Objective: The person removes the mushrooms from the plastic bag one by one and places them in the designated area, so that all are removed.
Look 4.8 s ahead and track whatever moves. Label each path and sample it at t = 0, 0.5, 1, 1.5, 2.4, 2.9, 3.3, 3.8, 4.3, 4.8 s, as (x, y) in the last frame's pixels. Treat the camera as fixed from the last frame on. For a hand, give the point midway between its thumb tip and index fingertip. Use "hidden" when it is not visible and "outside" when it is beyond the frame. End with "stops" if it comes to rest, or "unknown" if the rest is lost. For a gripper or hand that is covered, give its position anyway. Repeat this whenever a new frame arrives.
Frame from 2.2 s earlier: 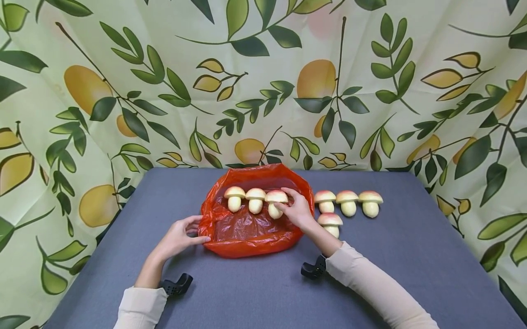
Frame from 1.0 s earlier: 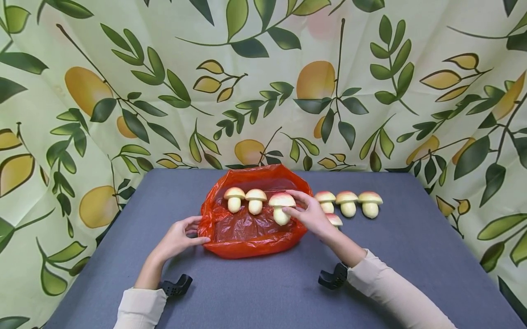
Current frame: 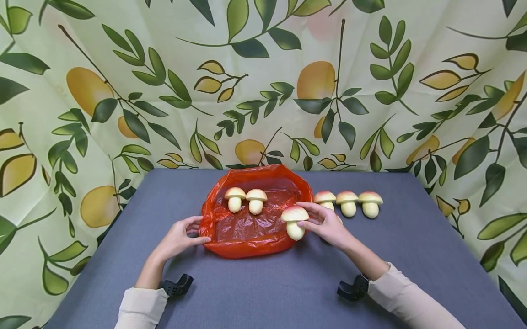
red-capped toy mushroom: (295, 220) (304, 223) (317, 220) (334, 216) (351, 217) (355, 219) (357, 219) (357, 223) (354, 226) (354, 227)
right hand: (300, 215) (310, 217) (324, 215) (341, 210) (358, 212) (362, 214) (364, 215) (364, 219) stops

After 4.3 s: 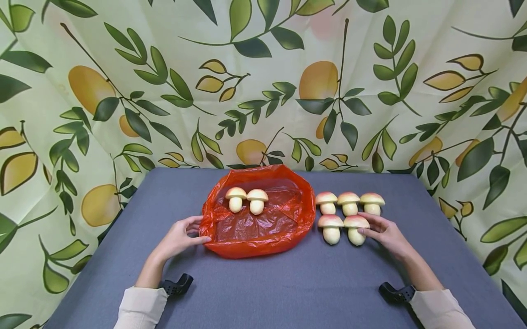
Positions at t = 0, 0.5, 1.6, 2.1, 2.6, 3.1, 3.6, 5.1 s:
right hand: (363, 223) (363, 222) (370, 218) (350, 219) (327, 219) (307, 219) (288, 218) (267, 201)

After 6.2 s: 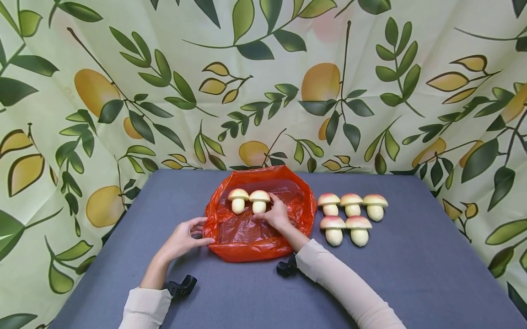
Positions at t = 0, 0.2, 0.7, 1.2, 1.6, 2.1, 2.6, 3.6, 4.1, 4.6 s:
pale-capped toy mushroom: (259, 201) (260, 201) (260, 200) (261, 200) (262, 201) (262, 206) (263, 210) (281, 215) (292, 214) (303, 215)
right hand: (264, 205) (265, 205) (264, 204) (266, 203) (266, 205) (267, 210) (270, 215) (289, 219) (301, 220) (313, 220)

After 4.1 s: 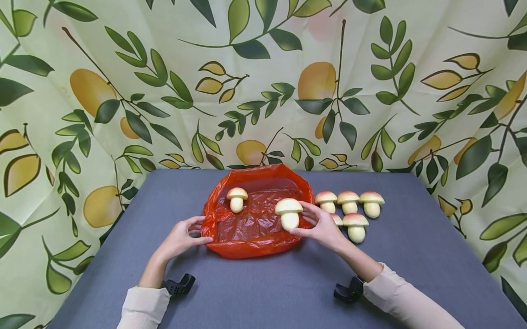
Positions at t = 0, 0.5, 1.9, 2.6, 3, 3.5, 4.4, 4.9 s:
pale-capped toy mushroom: (289, 212) (300, 213) (336, 211) (362, 211) (369, 212) (375, 214) (382, 220) (382, 225)
right hand: (298, 218) (311, 217) (348, 218) (375, 217) (382, 219) (388, 220) (396, 227) (394, 231)

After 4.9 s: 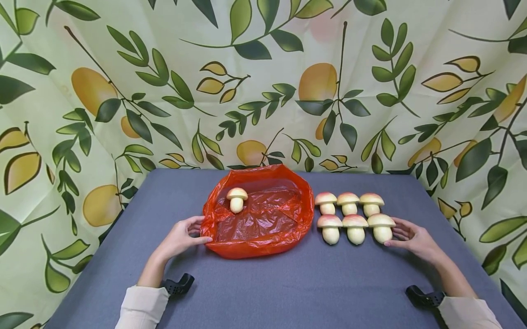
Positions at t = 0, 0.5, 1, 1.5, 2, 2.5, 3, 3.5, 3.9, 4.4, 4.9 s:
right hand: (393, 233) (391, 233) (390, 233) (397, 228) (398, 220) (382, 218) (354, 222) (330, 227) (314, 227) (293, 229) (281, 226)

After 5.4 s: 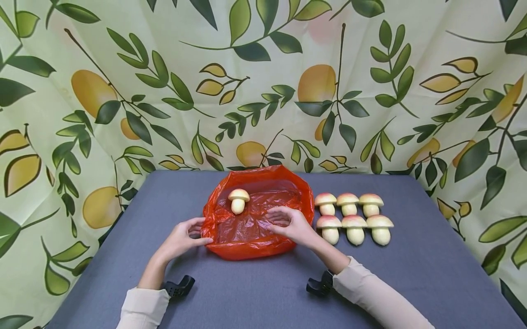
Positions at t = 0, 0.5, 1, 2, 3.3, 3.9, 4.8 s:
right hand: (269, 222) (260, 219) (252, 217) (247, 201) (241, 204) (242, 203) (243, 208)

